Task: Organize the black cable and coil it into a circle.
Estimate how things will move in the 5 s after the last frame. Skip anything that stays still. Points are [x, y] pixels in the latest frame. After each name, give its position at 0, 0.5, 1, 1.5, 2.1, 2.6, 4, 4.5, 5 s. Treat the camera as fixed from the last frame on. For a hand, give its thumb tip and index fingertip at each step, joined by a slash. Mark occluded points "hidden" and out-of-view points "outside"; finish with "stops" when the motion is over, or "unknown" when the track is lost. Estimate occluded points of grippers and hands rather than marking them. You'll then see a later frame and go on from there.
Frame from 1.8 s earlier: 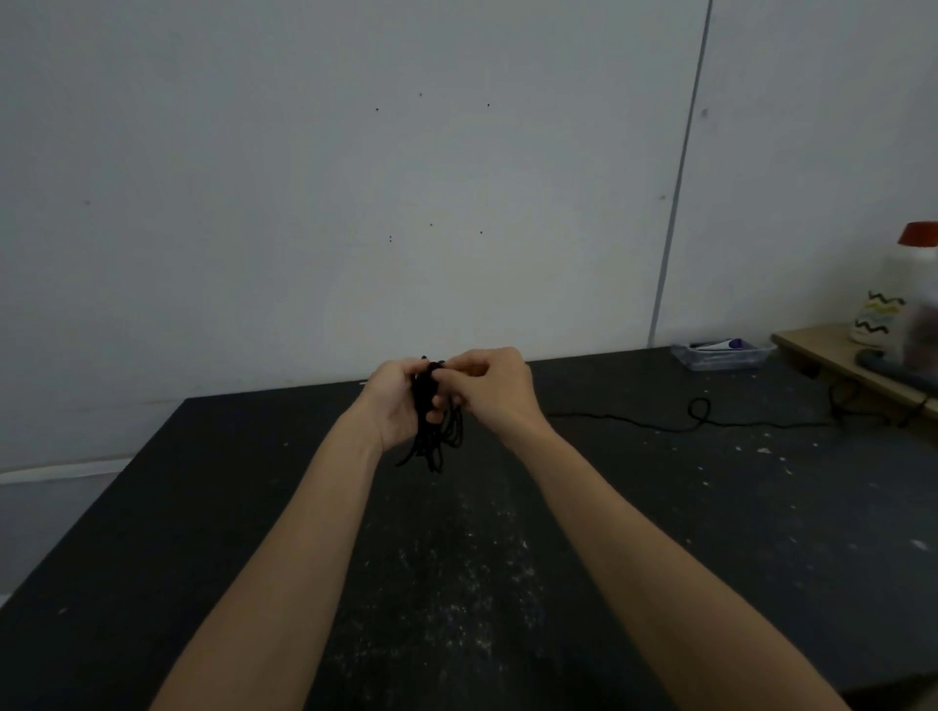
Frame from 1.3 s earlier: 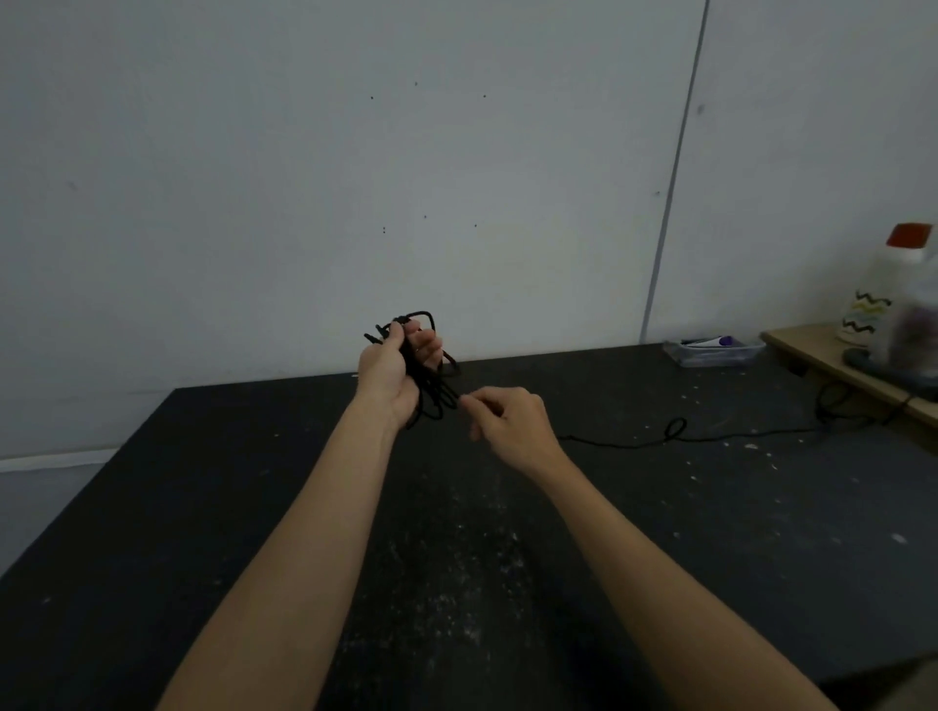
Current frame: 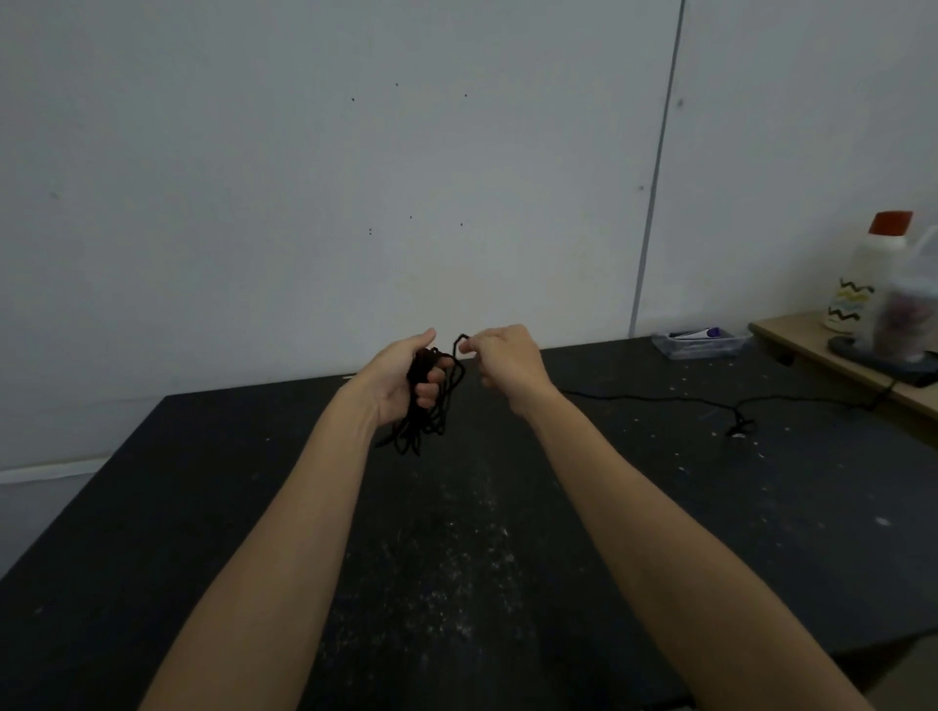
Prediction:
black cable: [428, 399] [412, 377] [376, 341] [400, 381] [415, 363] [375, 347] [426, 392] [429, 405] [423, 414]
left hand: [437, 333]/[451, 368] [413, 340]/[430, 340] [348, 305]/[369, 302] [398, 338]/[416, 353] [405, 325]/[424, 331] [342, 310]/[363, 310] [409, 344]/[420, 363] [408, 314]/[422, 360] [374, 280]/[422, 347]
right hand: [476, 343]/[463, 354] [452, 379]/[457, 377] [519, 418]/[546, 456] [526, 385]/[521, 396] [421, 366]/[429, 367] [463, 428]/[475, 445] [435, 375]/[472, 322] [452, 379]/[445, 372] [411, 373]/[403, 362]

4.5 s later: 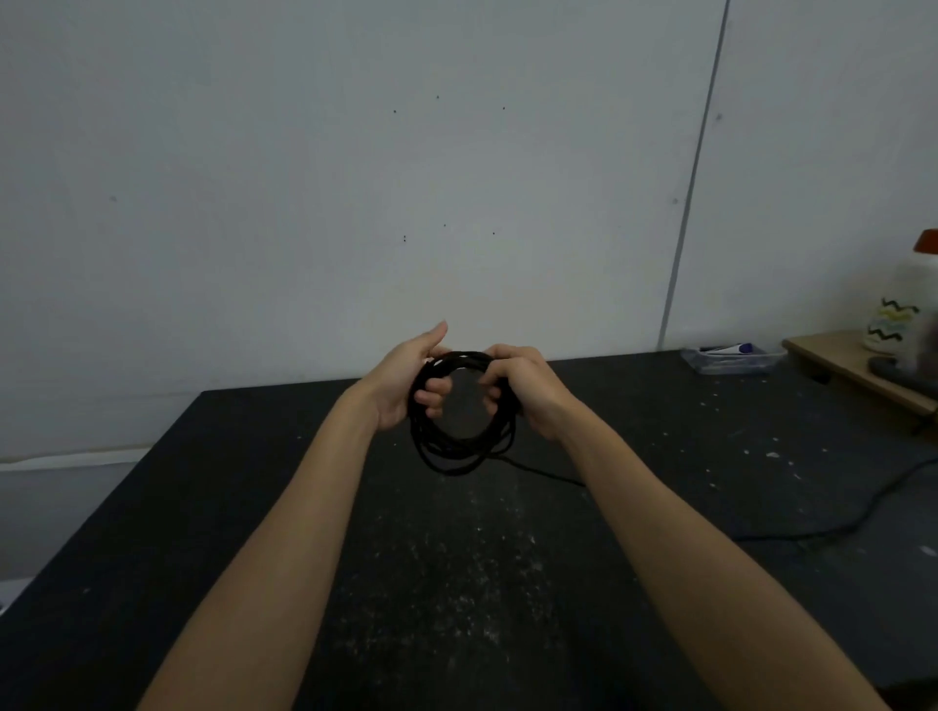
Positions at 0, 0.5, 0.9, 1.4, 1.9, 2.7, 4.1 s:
black cable: [463, 410] [457, 419] [457, 417] [470, 381] [485, 372] [471, 397] [492, 343]
left hand: [446, 320]/[458, 365] [417, 286]/[456, 353] [409, 288]/[451, 348] [463, 361]/[463, 369] [468, 323]/[479, 353] [482, 311]/[472, 328] [444, 360]/[449, 370]
right hand: [486, 386]/[480, 378] [447, 378]/[439, 367] [451, 374]/[444, 368] [504, 343]/[491, 339] [518, 335]/[505, 332] [478, 337]/[502, 353] [512, 305]/[522, 333]

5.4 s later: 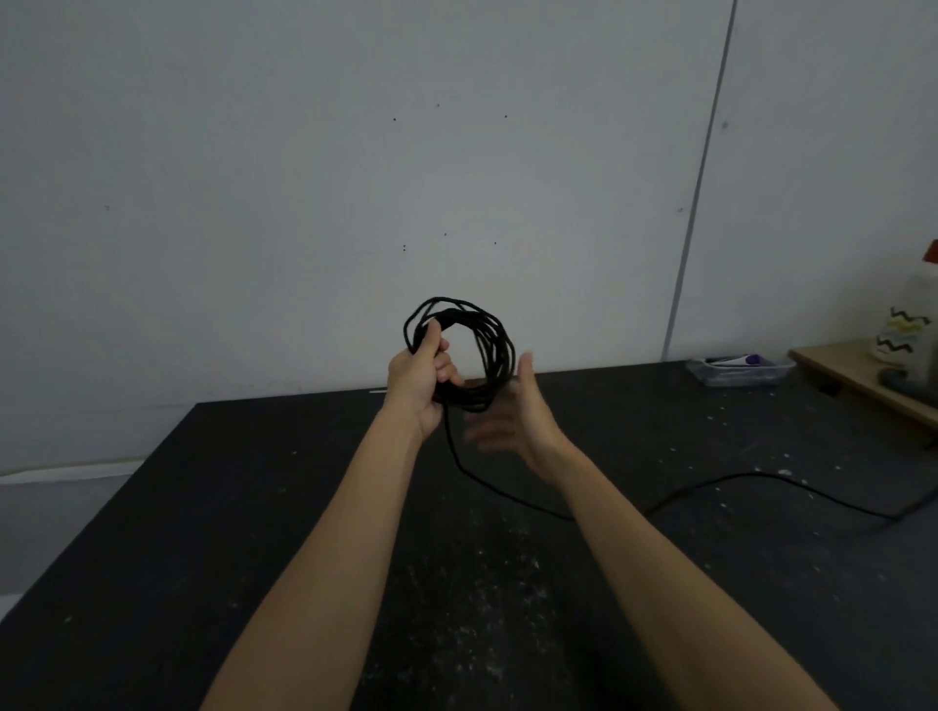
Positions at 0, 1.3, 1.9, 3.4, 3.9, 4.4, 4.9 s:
black cable: [463, 355] [446, 380] [430, 417] [464, 410] [470, 432] [476, 465] [427, 441]
left hand: [440, 325]/[445, 348] [433, 348]/[446, 359] [439, 368]/[431, 392] [433, 375]/[449, 399] [460, 438]/[429, 407] [465, 443]/[466, 448] [400, 399]/[394, 428]
right hand: [516, 356]/[471, 397] [439, 384]/[461, 388] [533, 397]/[540, 422] [479, 421]/[479, 420] [492, 411]/[502, 423] [479, 429]/[481, 434] [526, 433]/[541, 456]

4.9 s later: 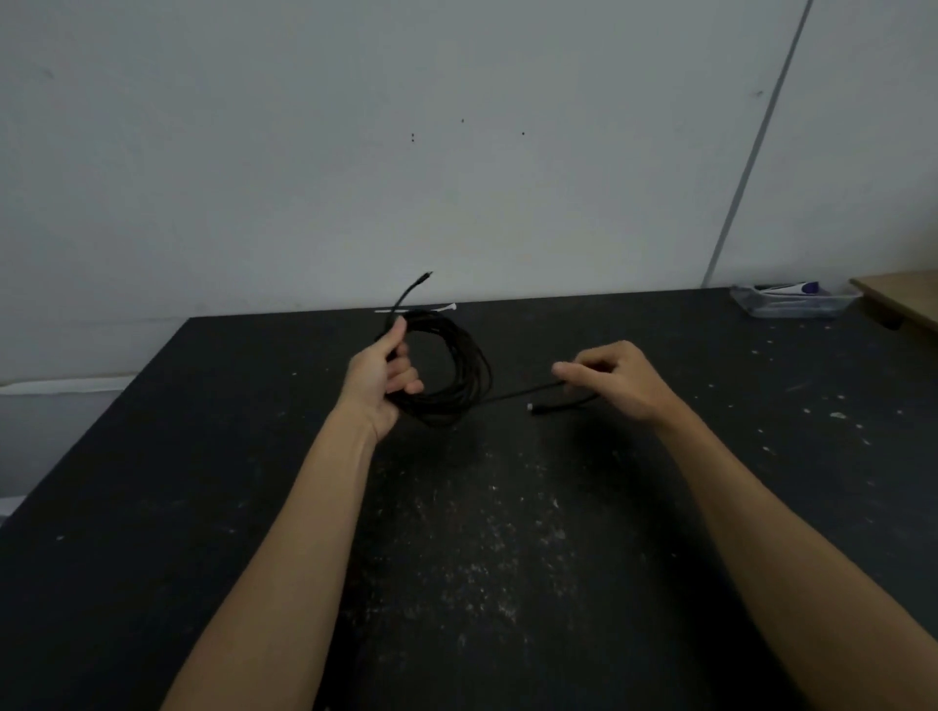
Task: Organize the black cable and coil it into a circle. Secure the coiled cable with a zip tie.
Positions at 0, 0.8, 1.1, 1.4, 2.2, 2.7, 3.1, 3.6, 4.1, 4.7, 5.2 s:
black cable: [438, 368] [451, 400] [459, 388] [472, 372] [484, 365] [492, 367] [482, 369] [434, 383] [423, 382] [422, 379] [432, 376]
white zip tie: [416, 309] [416, 309] [416, 309] [416, 309] [416, 309] [416, 309] [416, 309] [416, 309] [416, 307] [428, 353] [420, 346]
left hand: [408, 319]/[401, 352] [472, 372]/[465, 387] [490, 371]/[469, 376] [479, 339]/[464, 324] [460, 302]/[457, 320] [483, 326]/[485, 345] [453, 332]/[462, 349] [408, 350]/[413, 368] [396, 351]/[406, 368] [387, 348]/[406, 367] [409, 343]/[424, 351]
right hand: [553, 363]/[566, 389] [532, 321]/[513, 299] [481, 351]/[479, 332] [493, 335]/[481, 313] [505, 323]/[495, 314] [524, 328]/[514, 320] [509, 325]/[498, 335] [462, 303]/[462, 310] [459, 310]/[451, 310] [493, 342]/[488, 334] [449, 346]/[450, 341]

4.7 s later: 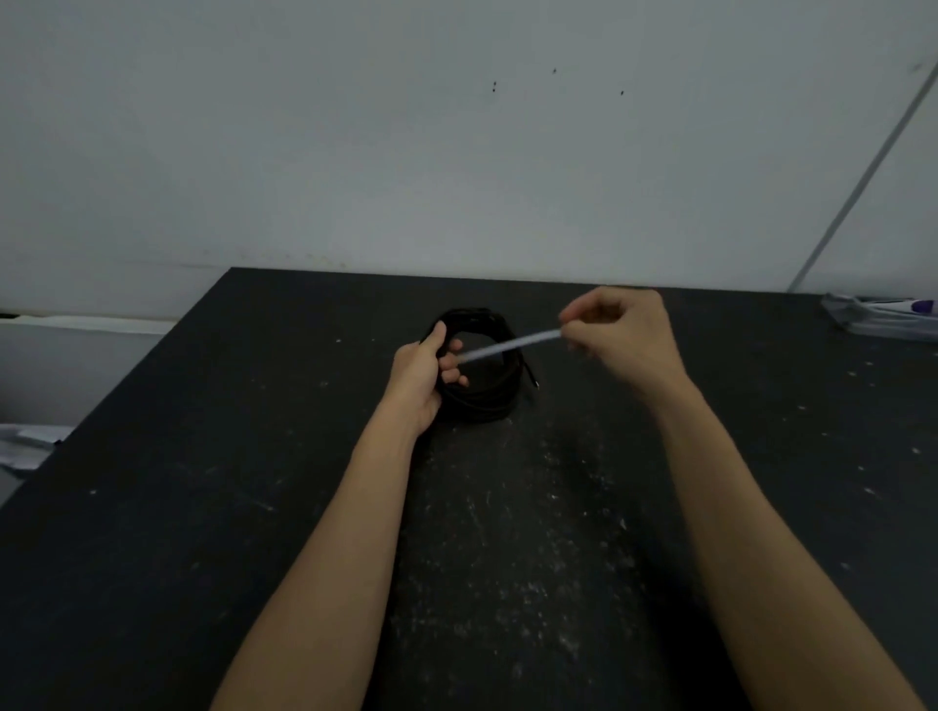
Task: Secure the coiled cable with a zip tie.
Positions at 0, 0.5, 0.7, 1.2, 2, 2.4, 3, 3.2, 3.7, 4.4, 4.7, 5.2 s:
black cable: [478, 364] [490, 363] [491, 365] [517, 376] [503, 373] [496, 370] [495, 369] [498, 370] [500, 372] [502, 371] [508, 376] [519, 399]
white zip tie: [510, 344] [495, 333] [491, 333] [533, 332] [516, 308] [515, 310] [514, 308] [515, 308] [516, 314] [518, 315] [516, 327] [521, 320]
left hand: [443, 326]/[462, 349] [470, 324]/[484, 334] [469, 326]/[481, 338] [505, 334]/[492, 305] [488, 308]/[489, 304] [490, 308]/[488, 301] [490, 309]/[488, 301] [492, 309]/[492, 300] [493, 309]/[496, 301] [498, 312]/[507, 304] [506, 316]/[512, 302] [514, 322]/[519, 318]
right hand: [568, 334]/[564, 324] [515, 332]/[516, 327] [507, 343]/[512, 327] [532, 311]/[527, 300] [517, 316]/[517, 300] [517, 319]/[519, 300] [516, 317]/[517, 300] [517, 317]/[517, 302] [516, 319]/[515, 304] [515, 320]/[525, 311] [523, 312]/[518, 306] [529, 309]/[526, 307]

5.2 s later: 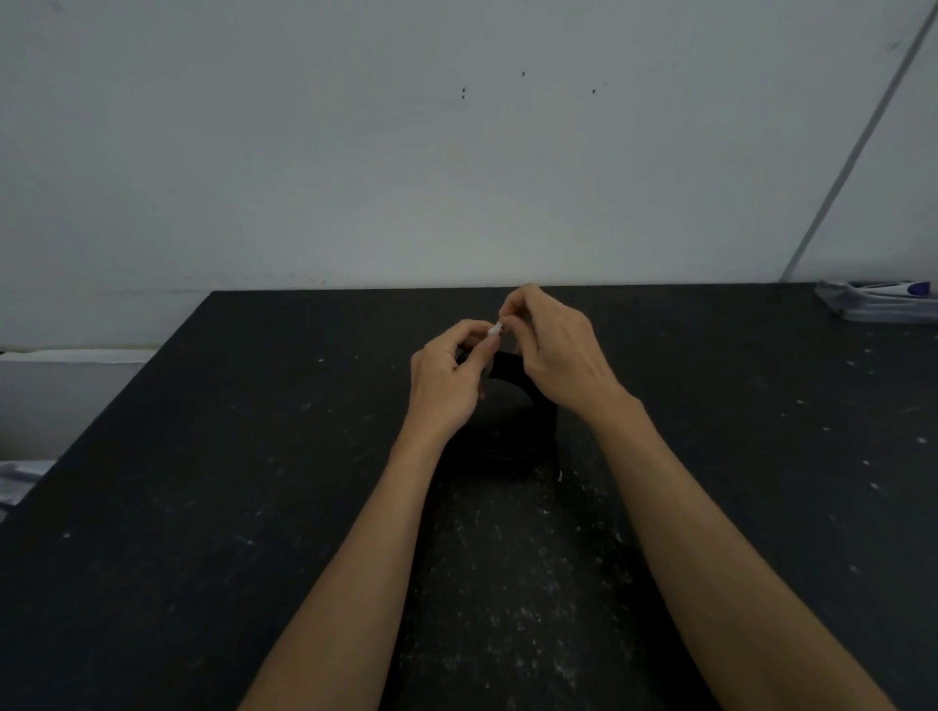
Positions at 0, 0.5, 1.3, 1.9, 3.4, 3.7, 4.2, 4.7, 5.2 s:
black cable: [504, 410] [509, 436] [517, 391] [556, 332] [593, 364] [590, 368] [602, 400] [607, 383] [600, 408]
white zip tie: [495, 331] [497, 363] [476, 352] [511, 337] hidden hidden [594, 463] [633, 437] [643, 450]
left hand: [494, 331]/[500, 327] [496, 368]/[504, 369] [500, 306]/[490, 331] [472, 256]/[540, 308] [554, 299]/[572, 299] [549, 305]/[555, 304] [551, 377]/[569, 365] [552, 388]/[561, 373] [580, 357]/[594, 346]
right hand: [509, 317]/[506, 316] [549, 279]/[541, 274] [521, 354]/[513, 339] [591, 321]/[582, 332] [634, 323]/[621, 320] [590, 338]/[631, 288] [592, 363]/[591, 312] [618, 364]/[645, 358] [625, 344]/[620, 339]

